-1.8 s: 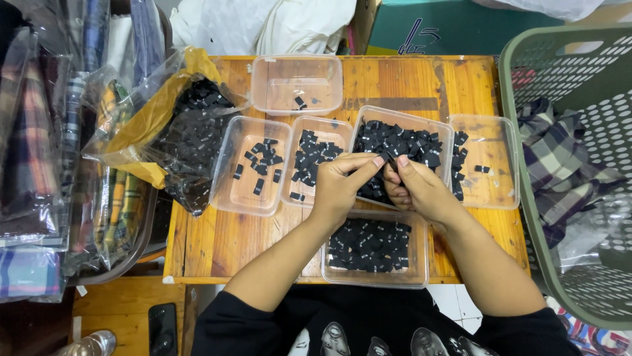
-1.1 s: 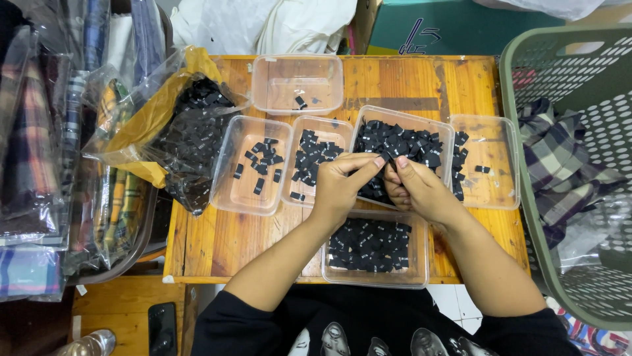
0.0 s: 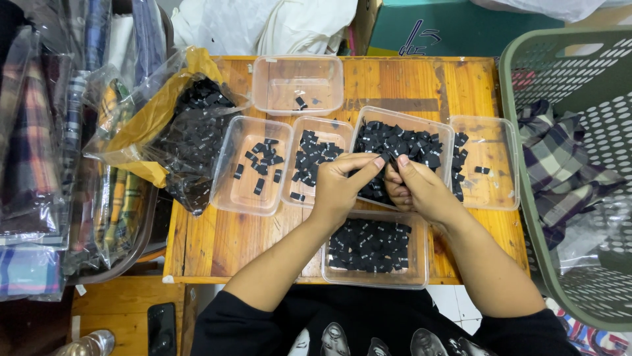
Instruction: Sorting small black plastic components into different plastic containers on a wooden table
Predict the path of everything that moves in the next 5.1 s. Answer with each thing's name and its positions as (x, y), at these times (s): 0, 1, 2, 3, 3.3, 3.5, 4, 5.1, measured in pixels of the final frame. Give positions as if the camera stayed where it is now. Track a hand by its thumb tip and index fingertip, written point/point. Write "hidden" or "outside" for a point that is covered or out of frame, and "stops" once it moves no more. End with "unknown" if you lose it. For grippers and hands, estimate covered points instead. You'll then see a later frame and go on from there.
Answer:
black thread snips: (394, 164) (394, 165) (395, 163) (416, 157) (425, 150) (443, 150) (444, 151) (423, 164)
small black tag: (384, 157) (386, 159) (386, 158) (383, 161) (364, 149) (325, 135) hidden hidden
left hand: (382, 163)/(383, 160) (384, 165)/(384, 160) (383, 164)/(383, 160) (379, 164)/(381, 162) (360, 152)/(365, 151) (325, 140)/(324, 138) (318, 138)/(322, 132) (377, 163)/(375, 162)
right hand: (400, 152)/(394, 182) (399, 154)/(395, 184) (401, 153)/(396, 182) (424, 140)/(397, 162) (417, 148)/(400, 162) (433, 150)/(419, 168) (422, 142)/(424, 153) (398, 163)/(397, 156)

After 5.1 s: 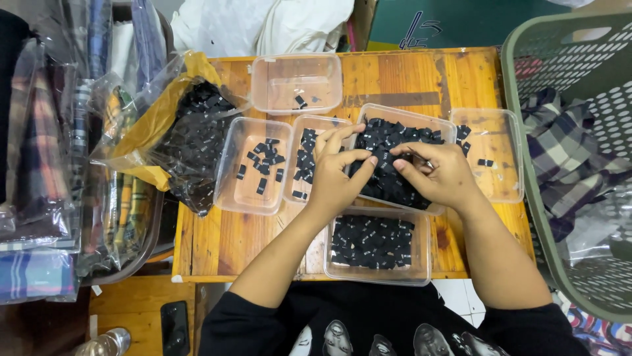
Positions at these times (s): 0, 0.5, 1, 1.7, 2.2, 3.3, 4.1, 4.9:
black thread snips: (421, 161) (424, 160) (421, 177) (429, 178) (406, 214) (431, 158) (429, 156) (394, 172)
small black tag: hidden (398, 159) (389, 154) (395, 159) (392, 172) (391, 168) (390, 173) (382, 165)
left hand: (375, 161)/(373, 160) (381, 171)/(381, 168) (384, 167)/(384, 148) (376, 165)/(385, 152) (388, 177)/(396, 173) (383, 174)/(386, 167) (387, 179)/(387, 175) (385, 168)/(383, 160)
right hand: (396, 161)/(395, 154) (402, 159)/(399, 159) (404, 158)/(399, 157) (403, 156)/(403, 155) (399, 176)/(389, 180) (406, 159)/(400, 161) (400, 161)/(397, 162) (399, 159)/(396, 192)

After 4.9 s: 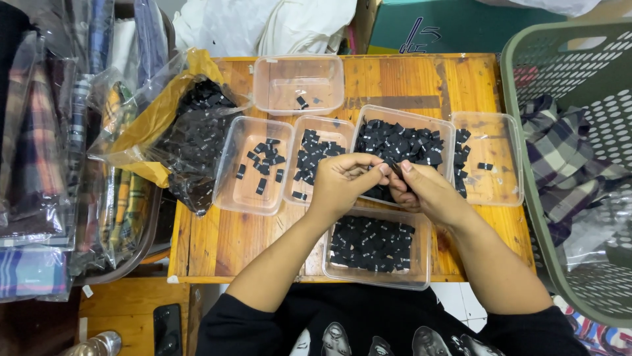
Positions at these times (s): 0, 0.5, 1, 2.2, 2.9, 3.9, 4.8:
black thread snips: (397, 171) (396, 171) (396, 171) (395, 172) (395, 168) (425, 160) (432, 153)
right hand: (403, 159)/(399, 191) (401, 159)/(400, 191) (400, 160)/(401, 191) (399, 158)/(403, 191) (402, 157)/(405, 188) (394, 164)/(395, 159) (405, 155)/(404, 152)

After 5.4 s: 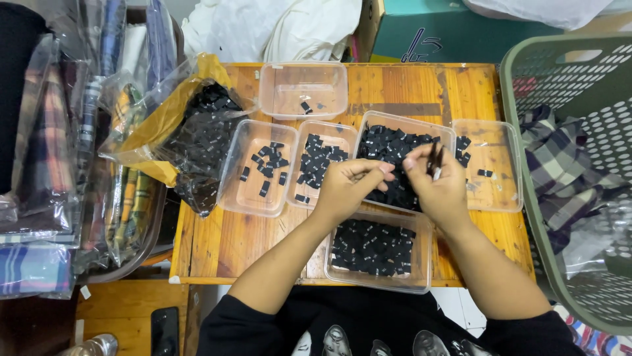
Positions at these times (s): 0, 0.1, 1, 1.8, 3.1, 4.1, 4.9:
black thread snips: (436, 160) (424, 172) (397, 178) (393, 178) (431, 161) (424, 168) (431, 161)
small black tag: (391, 170) (389, 169) (385, 173) (385, 174) (352, 163) hidden hidden
left hand: (386, 170)/(393, 168) (385, 167)/(391, 168) (386, 173)/(389, 174) (384, 175)/(387, 177) (369, 166)/(373, 166) (358, 167)/(372, 131) (381, 170)/(385, 153)
right hand: (405, 155)/(409, 153) (388, 175)/(393, 170) (397, 163)/(393, 196) (393, 163)/(397, 196) (403, 167)/(404, 164) (393, 167)/(388, 163) (401, 165)/(400, 160)

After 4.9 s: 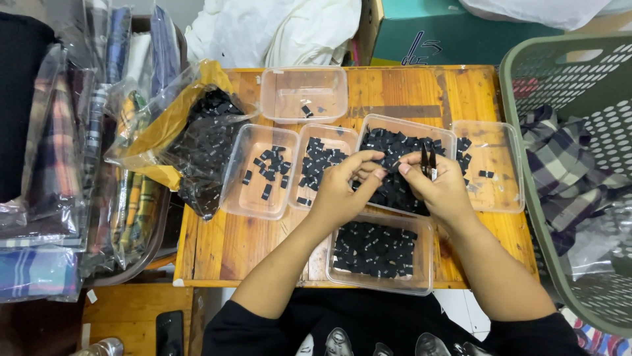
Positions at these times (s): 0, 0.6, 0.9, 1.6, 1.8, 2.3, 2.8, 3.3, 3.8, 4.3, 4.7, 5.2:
black thread snips: (429, 163) (424, 167) (424, 165) (419, 168) (416, 168) (417, 167) (414, 167) (395, 175) stops
small black tag: (392, 164) (389, 174) (389, 173) (390, 178) (390, 178) (390, 175) (387, 171) stops
left hand: (379, 172)/(383, 156) (384, 179)/(388, 172) (382, 177)/(388, 171) (389, 185)/(390, 178) (387, 183)/(391, 176) (385, 177)/(387, 171) (385, 174)/(386, 166) (385, 172)/(383, 164) (387, 176)/(386, 168) (388, 174)/(388, 164) (383, 172)/(381, 165) (384, 173)/(382, 165)
right hand: (400, 167)/(399, 163) (393, 172)/(393, 167) (398, 168)/(395, 166) (391, 173)/(391, 168) (394, 173)/(392, 170) (393, 170)/(391, 170) (395, 168)/(390, 173) (400, 164)/(389, 192) (397, 163)/(394, 192) stops

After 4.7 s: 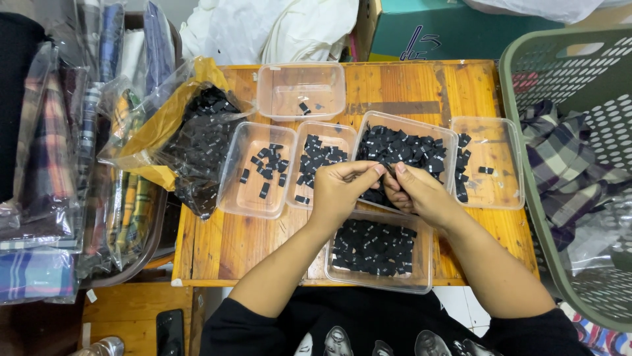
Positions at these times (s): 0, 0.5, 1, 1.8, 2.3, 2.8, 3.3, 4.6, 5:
black thread snips: (391, 172) (391, 171) (420, 164) (412, 164) (409, 168) (420, 163) (421, 160) (393, 175) (392, 174)
small black tag: (383, 165) (384, 166) (388, 171) (378, 168) (386, 168) (393, 176) (390, 171) (384, 169) (384, 169)
left hand: (382, 169)/(380, 162) (383, 170)/(381, 162) (388, 174)/(389, 168) (373, 161)/(376, 157) (387, 172)/(386, 162) (396, 184)/(395, 172) (391, 173)/(390, 170) (382, 170)/(382, 165) (383, 171)/(384, 165)
right hand: (397, 159)/(393, 190) (398, 159)/(394, 190) (388, 167)/(388, 161) (393, 175)/(391, 171) (386, 175)/(386, 170) (391, 169)/(391, 164) (394, 165)/(393, 162) (396, 159)/(393, 192) (396, 159)/(397, 192)

